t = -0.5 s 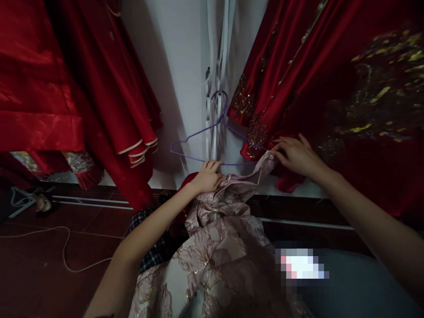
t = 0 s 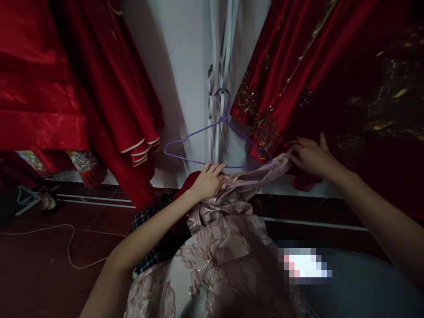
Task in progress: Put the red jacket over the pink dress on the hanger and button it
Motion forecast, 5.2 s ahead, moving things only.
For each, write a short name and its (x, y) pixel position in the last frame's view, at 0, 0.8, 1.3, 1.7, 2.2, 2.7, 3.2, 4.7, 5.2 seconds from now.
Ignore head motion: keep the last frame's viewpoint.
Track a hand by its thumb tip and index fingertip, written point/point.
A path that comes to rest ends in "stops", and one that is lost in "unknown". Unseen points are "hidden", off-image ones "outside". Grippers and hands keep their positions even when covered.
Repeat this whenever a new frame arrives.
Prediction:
red jacket: (187, 184) (187, 184) (187, 184) (187, 184) (187, 184) (183, 202) (168, 178) (195, 156) (207, 155)
pink brocade dress: (221, 246) (220, 239) (219, 240) (219, 240) (220, 239) (220, 237) (220, 238) (223, 241) (220, 242)
purple hanger: (221, 140) (221, 140) (230, 137) (230, 136) (228, 136) (229, 135) (230, 135) (225, 137) (226, 138)
left hand: (225, 183)/(223, 181) (173, 157)/(176, 159) (169, 160)/(172, 161) (169, 159)/(171, 159) (184, 145)/(186, 145) (187, 201)/(181, 198) (170, 146)/(172, 150) (194, 128)/(196, 137) (197, 144)/(198, 142)
right hand: (287, 155)/(288, 156) (264, 140)/(260, 136) (264, 138)/(263, 136) (265, 137)/(263, 135) (263, 139)/(262, 137) (262, 139)/(260, 137) (262, 139)/(259, 138) (222, 162)/(224, 161) (296, 146)/(290, 139)

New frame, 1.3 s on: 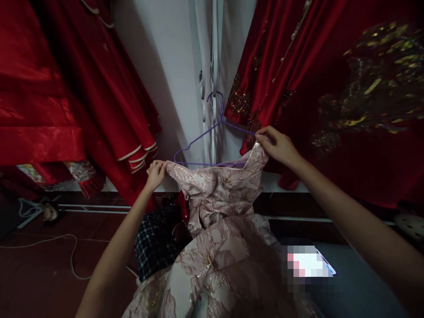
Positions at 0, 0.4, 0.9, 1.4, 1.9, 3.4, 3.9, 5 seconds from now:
red jacket: (183, 208) (183, 208) (183, 208) (182, 206) (165, 182) (189, 160) (203, 158) (209, 157)
left hand: (166, 165)/(169, 165) (166, 164)/(168, 163) (180, 149)/(182, 149) (186, 204)/(180, 202) (166, 150)/(168, 155) (187, 132)/(190, 140) (192, 148)/(193, 145) (189, 137)/(193, 145)
right hand: (257, 138)/(255, 136) (257, 137)/(256, 135) (256, 139)/(255, 137) (255, 139)/(253, 137) (254, 139)/(252, 138) (218, 164)/(220, 162) (289, 143)/(283, 137) unknown

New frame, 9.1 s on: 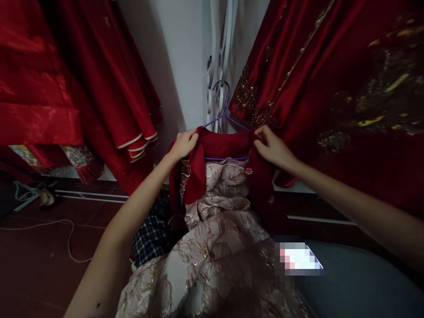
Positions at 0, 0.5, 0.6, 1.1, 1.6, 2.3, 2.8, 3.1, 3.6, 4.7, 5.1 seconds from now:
red jacket: (219, 152) (219, 152) (220, 154) (220, 158) (219, 158) (219, 157) (220, 157) (218, 160) stops
left hand: (198, 135)/(197, 142) (208, 151)/(201, 146) (213, 159)/(208, 152) (215, 169)/(207, 164) (215, 171)/(216, 166) (219, 167)/(218, 167) (223, 164)/(224, 163) (213, 169)/(220, 168) (200, 173)/(199, 173) (194, 177)/(191, 170) (194, 175)/(192, 170)
right hand: (253, 145)/(253, 140) (235, 164)/(235, 161) (233, 165)/(234, 163) (225, 170)/(223, 163) (225, 165)/(224, 160) (223, 166)/(222, 156) (222, 169)/(223, 151) (232, 174)/(232, 158) (218, 180)/(214, 176) (204, 177)/(201, 168) (200, 172)/(196, 168)

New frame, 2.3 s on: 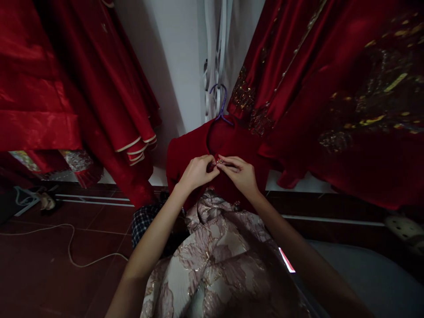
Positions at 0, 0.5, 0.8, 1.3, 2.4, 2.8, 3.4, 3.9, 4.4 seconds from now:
left hand: (217, 168)/(216, 168) (221, 166)/(222, 165) (212, 170)/(219, 170) (199, 175)/(198, 175) (194, 178)/(190, 172) (193, 177)/(191, 171) (190, 180)/(189, 174) (196, 198)/(196, 191) (197, 195)/(195, 190)
right hand: (221, 167)/(220, 158) (221, 170)/(222, 152) (231, 175)/(231, 159) (217, 182)/(213, 177) (203, 179)/(200, 169) (198, 174)/(195, 170) (202, 177)/(197, 170) (213, 197)/(211, 191) (209, 196)/(212, 192)

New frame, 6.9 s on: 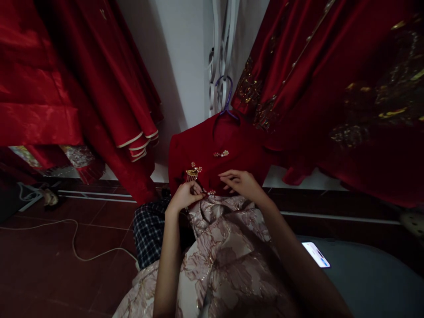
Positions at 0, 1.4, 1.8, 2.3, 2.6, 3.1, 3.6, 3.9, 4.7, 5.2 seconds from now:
red jacket: (219, 160) (219, 159) (220, 159) (220, 160) (220, 159) (223, 159) (225, 158) (224, 154) (224, 137) (223, 144)
left hand: (205, 196)/(203, 193) (210, 186)/(206, 182) (197, 170)/(200, 168) (199, 169)/(202, 168) (218, 160)/(219, 160) (226, 156)/(225, 154) (227, 158)/(232, 156) (207, 148)/(207, 135) (173, 143)/(176, 134) (170, 140)/(172, 138)
right hand: (222, 181)/(219, 178) (219, 196)/(217, 192) (222, 197)/(221, 194) (223, 197)/(222, 194) (228, 198)/(227, 196) (226, 201)/(223, 195) (232, 149)/(232, 142) (221, 140)/(245, 134) (250, 147)/(264, 131) (251, 146)/(268, 147)

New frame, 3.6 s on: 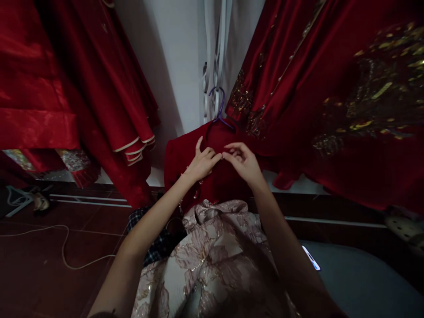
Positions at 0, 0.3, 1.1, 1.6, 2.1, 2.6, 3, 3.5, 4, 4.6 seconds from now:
red jacket: (214, 164) (214, 160) (216, 144) (214, 151) (168, 191) (172, 196) stops
pink brocade dress: (209, 256) (209, 256) (209, 256) (209, 256) (213, 238) (214, 238) (213, 237) (212, 242) (214, 242) (216, 243)
purple hanger: (219, 117) (219, 117) (219, 117) (219, 117) (219, 117) (219, 117) (219, 117) (219, 117) (219, 117) (222, 138)
left hand: (219, 163)/(224, 161) (201, 153)/(202, 141) (169, 148)/(172, 139) (166, 145)/(168, 143) (175, 179)/(176, 176) (182, 143)/(183, 141) (170, 162)/(168, 166) (220, 168)/(219, 168) (216, 178)/(213, 176) (235, 181)/(232, 182)
right hand: (224, 155)/(224, 148) (215, 146)/(237, 140) (242, 153)/(255, 138) (243, 152)/(258, 153) (256, 154)/(253, 157) (261, 144)/(259, 144) (272, 158)/(271, 156) (256, 162)/(250, 160) (282, 156)/(281, 155) (269, 138)/(266, 135)

